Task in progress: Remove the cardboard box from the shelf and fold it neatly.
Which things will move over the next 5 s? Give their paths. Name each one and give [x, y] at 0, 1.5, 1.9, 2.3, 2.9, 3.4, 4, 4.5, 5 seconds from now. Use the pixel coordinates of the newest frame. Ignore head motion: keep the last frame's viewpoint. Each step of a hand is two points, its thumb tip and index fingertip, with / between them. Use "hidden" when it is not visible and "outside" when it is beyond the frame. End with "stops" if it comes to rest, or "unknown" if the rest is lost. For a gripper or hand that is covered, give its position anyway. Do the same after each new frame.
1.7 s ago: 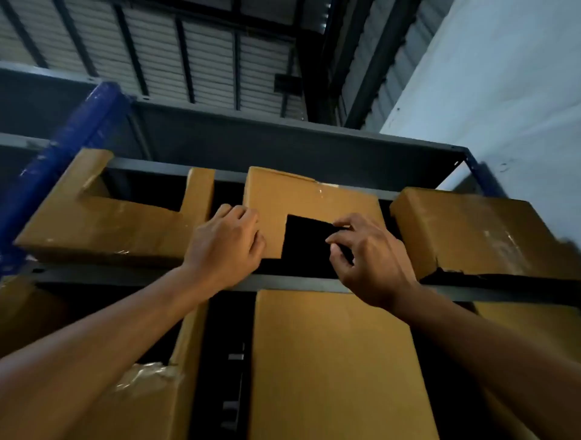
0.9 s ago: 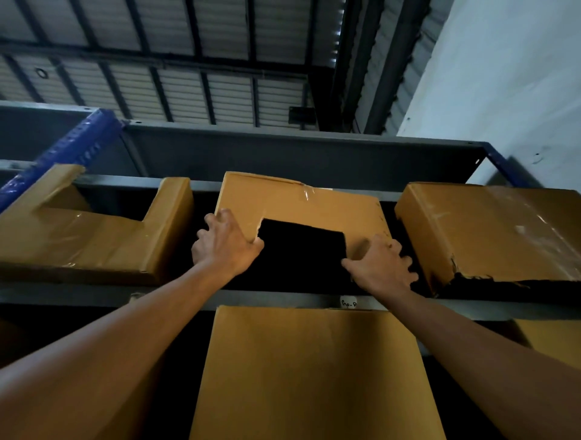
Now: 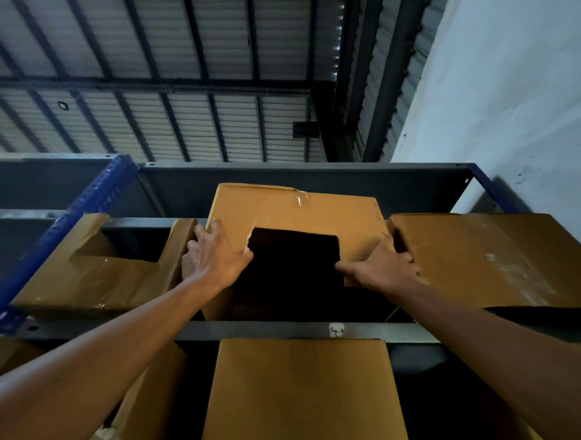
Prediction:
light brown cardboard box with cutout: [295, 238] [287, 180] [290, 172] [296, 134] outside hidden hidden hidden hidden
left hand: [251, 250]/[217, 220] [181, 142]/[112, 112] [168, 125]/[99, 105] [149, 25]/outside unknown
right hand: [332, 264]/[388, 238] [321, 132]/[428, 80] [329, 116]/[453, 47] outside unknown

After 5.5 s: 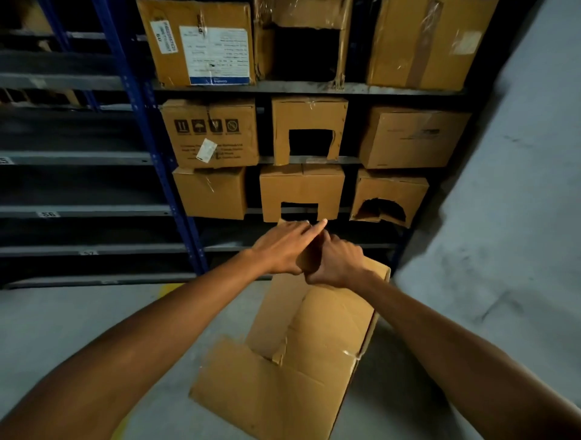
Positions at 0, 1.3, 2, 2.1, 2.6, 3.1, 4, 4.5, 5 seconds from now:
light brown cardboard box with cutout: [295, 349] [334, 217] outside outside outside outside outside outside outside
left hand: [305, 272]/[322, 215] [301, 170]/[238, 143] outside unknown
right hand: [305, 276]/[319, 236] [387, 180]/[434, 187] outside outside outside outside outside outside outside

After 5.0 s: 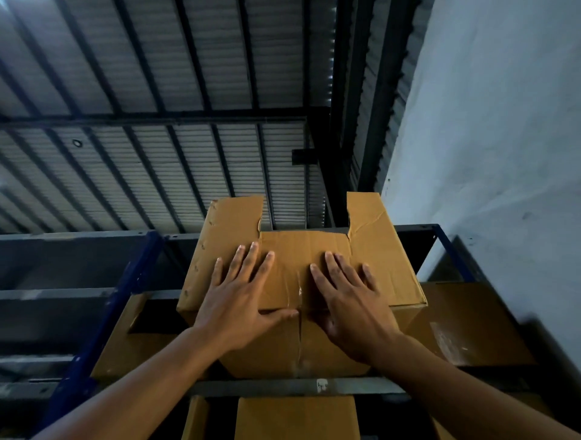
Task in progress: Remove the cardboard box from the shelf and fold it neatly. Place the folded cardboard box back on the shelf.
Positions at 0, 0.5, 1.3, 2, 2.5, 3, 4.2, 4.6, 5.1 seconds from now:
light brown cardboard box with cutout: [301, 286] [303, 311] [302, 327] [301, 333] [288, 336] stops
darker brown taped cardboard box: [468, 325] [468, 325] [468, 325] [468, 325] [468, 325] [468, 325] [418, 307] [424, 299] [444, 281]
left hand: [297, 307]/[269, 245] [289, 345]/[274, 290] [284, 368]/[278, 331] [293, 369]/[288, 334] [332, 375]/[327, 340] [423, 357]/[410, 323] [436, 351]/[435, 324] [446, 343]/[441, 313] [486, 322]/[476, 286]
right hand: [309, 310]/[312, 256] [313, 344]/[312, 299] [311, 366]/[310, 333] [310, 372]/[311, 342] [350, 373]/[345, 341] [455, 351]/[445, 319] [471, 352]/[464, 329] [477, 347]/[472, 324] [514, 328]/[511, 300]

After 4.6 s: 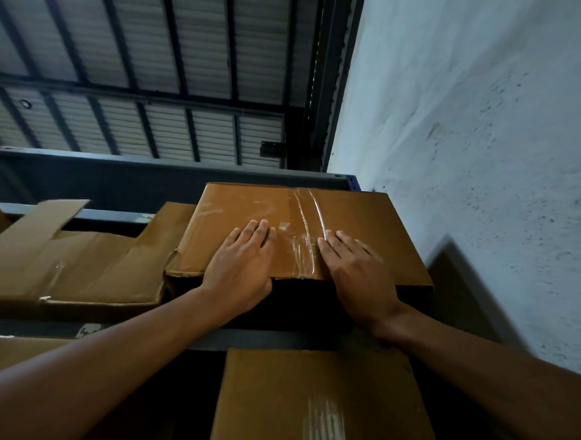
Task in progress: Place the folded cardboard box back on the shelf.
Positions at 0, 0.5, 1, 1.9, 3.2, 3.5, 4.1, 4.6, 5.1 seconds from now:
darker brown taped cardboard box: [300, 238] [322, 172] [293, 107] outside hidden hidden hidden hidden hidden
left hand: [272, 262]/[276, 219] [295, 194]/[296, 139] [262, 171]/[248, 68] outside unknown
right hand: [328, 282]/[325, 246] [356, 224]/[357, 177] [343, 194]/[325, 113] outside unknown

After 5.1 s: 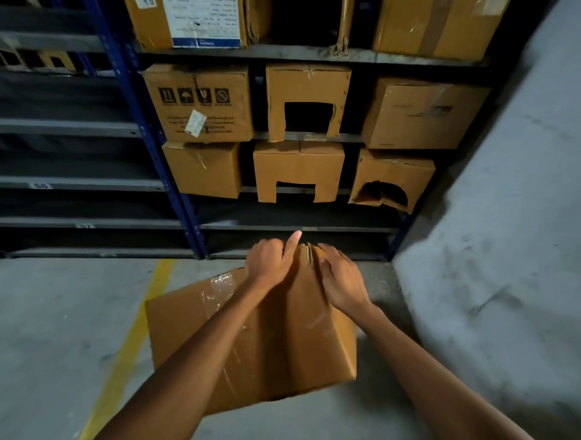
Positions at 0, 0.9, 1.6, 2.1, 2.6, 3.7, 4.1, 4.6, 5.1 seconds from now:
darker brown taped cardboard box: [263, 331] [362, 356] [329, 348] [296, 340] [322, 341] [318, 352] [304, 324] [311, 303] [420, 166]
left hand: [298, 233]/[285, 262] [298, 240]/[284, 264] [309, 251]/[303, 267] [282, 224]/[269, 249] [369, 346]/[345, 303] [320, 302]/[288, 242] [276, 272]/[225, 248] [290, 255]/[235, 216] [390, 77]/outside
right hand: [320, 255]/[318, 245] [314, 249]/[320, 276] [318, 266]/[327, 277] [386, 317]/[405, 331] [342, 294]/[350, 299] [331, 253]/[331, 261] [360, 291]/[395, 277] [367, 278]/[397, 277] [571, 93]/outside

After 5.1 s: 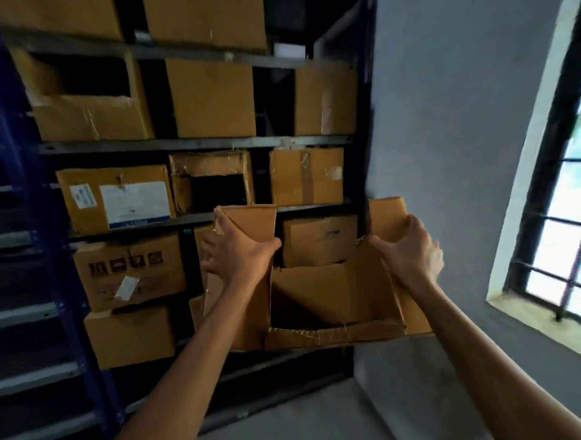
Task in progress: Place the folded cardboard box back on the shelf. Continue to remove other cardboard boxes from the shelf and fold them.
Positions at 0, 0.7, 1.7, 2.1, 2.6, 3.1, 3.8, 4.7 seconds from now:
darker brown taped cardboard box: [316, 286] [385, 13] [394, 19] [382, 30] [405, 20] [397, 8] [352, 16] [325, 36]
left hand: [280, 238]/[215, 206] outside outside outside outside outside [320, 37]/outside [308, 55]/[309, 32]
right hand: [370, 232]/[404, 220] outside outside outside outside [400, 50]/[399, 28] [368, 39]/[371, 9] [331, 57]/[333, 41]

